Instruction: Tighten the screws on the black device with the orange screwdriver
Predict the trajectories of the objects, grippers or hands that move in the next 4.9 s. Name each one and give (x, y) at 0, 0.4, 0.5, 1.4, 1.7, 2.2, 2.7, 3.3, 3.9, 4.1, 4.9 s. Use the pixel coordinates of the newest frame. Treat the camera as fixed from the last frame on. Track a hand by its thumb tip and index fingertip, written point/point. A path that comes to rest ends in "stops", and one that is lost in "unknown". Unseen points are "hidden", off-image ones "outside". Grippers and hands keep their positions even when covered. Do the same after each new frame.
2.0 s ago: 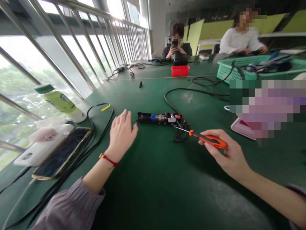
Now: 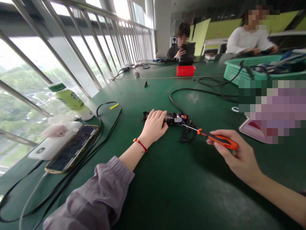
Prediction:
orange and black screwdriver: (217, 139) (217, 138) (218, 139) (220, 143) (219, 143) (219, 143) (223, 144) (222, 142) (221, 143) (222, 144) (218, 145)
left hand: (166, 123)/(167, 112) (166, 124)/(168, 113) (166, 125)/(168, 113) (167, 126)/(169, 116) (167, 125)/(170, 116) (167, 126)/(170, 117) (170, 125)/(174, 114) stops
right hand: (214, 144)/(212, 135) (215, 143)/(212, 135) (215, 144)/(212, 136) (218, 148)/(214, 139) (217, 148)/(213, 140) (218, 148)/(214, 139) (220, 149)/(217, 140) (221, 148)/(217, 140) (223, 148)/(223, 136) (223, 147)/(222, 139) (221, 147)/(220, 139)

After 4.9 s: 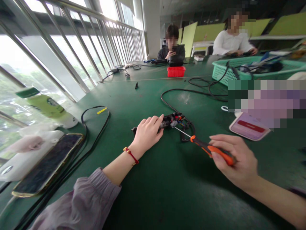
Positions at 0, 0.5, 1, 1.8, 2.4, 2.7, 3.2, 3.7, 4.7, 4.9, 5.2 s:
orange and black screwdriver: (210, 149) (213, 142) (213, 141) (211, 143) (211, 146) (210, 147) (212, 141) (210, 147) (212, 144) stops
right hand: (213, 150)/(212, 143) (215, 148)/(215, 136) (216, 150)/(218, 135) (211, 151)/(213, 139) (211, 150)/(211, 139) (209, 150)/(208, 139) (211, 149)/(213, 137) (208, 150)/(207, 140) (214, 148)/(213, 136) stops

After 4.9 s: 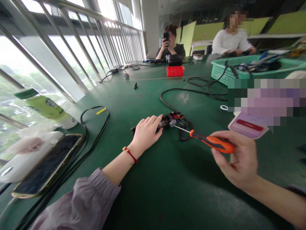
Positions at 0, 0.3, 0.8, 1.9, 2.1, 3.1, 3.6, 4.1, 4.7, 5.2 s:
orange and black screwdriver: (210, 141) (211, 141) (211, 141) (210, 147) (211, 141) (209, 146) (212, 140) (212, 140) (210, 142) (209, 147)
right hand: (211, 150)/(213, 137) (211, 149)/(212, 136) (210, 150)/(211, 137) (209, 150)/(207, 139) (211, 149)/(214, 136) (208, 149)/(206, 139) (210, 144)/(214, 131) (210, 146)/(213, 135) (215, 149)/(213, 136) (211, 150)/(208, 142)

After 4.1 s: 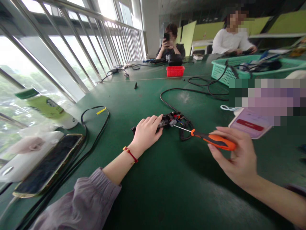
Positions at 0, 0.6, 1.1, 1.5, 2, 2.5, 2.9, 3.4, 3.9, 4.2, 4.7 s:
orange and black screwdriver: (212, 139) (210, 142) (209, 147) (209, 146) (210, 146) (213, 145) (213, 143) (214, 141) (213, 143) (211, 150) (214, 142)
right hand: (210, 145)/(214, 135) (215, 149)/(213, 136) (212, 149)/(208, 142) (211, 149)/(209, 139) (210, 149)/(209, 140) (213, 151)/(213, 138) (213, 150)/(214, 136) (213, 149)/(214, 134) (211, 150)/(209, 138) (206, 154)/(197, 144) (210, 149)/(212, 133)

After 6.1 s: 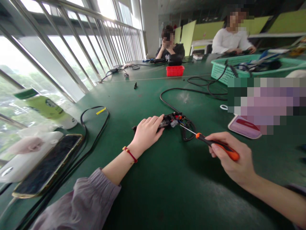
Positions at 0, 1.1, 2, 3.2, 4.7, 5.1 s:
orange and black screwdriver: (215, 145) (217, 138) (216, 135) (215, 139) stops
right hand: (211, 145)/(207, 142) (226, 137)/(216, 130) (221, 137)/(218, 129) (214, 143)/(215, 133) (212, 140)/(213, 133) (213, 138)/(209, 136)

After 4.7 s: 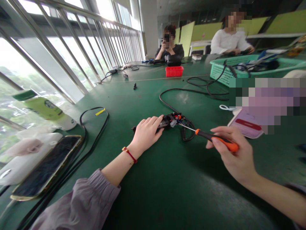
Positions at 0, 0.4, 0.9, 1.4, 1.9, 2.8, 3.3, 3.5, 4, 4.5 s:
right hand: (212, 140)/(213, 133) (212, 138)/(208, 136) (213, 137)/(211, 132) (210, 141)/(212, 132) (210, 141)/(215, 129) (210, 142)/(214, 128) (207, 141)/(209, 131) (209, 140)/(217, 127) (208, 141)/(214, 127) (207, 141)/(207, 132)

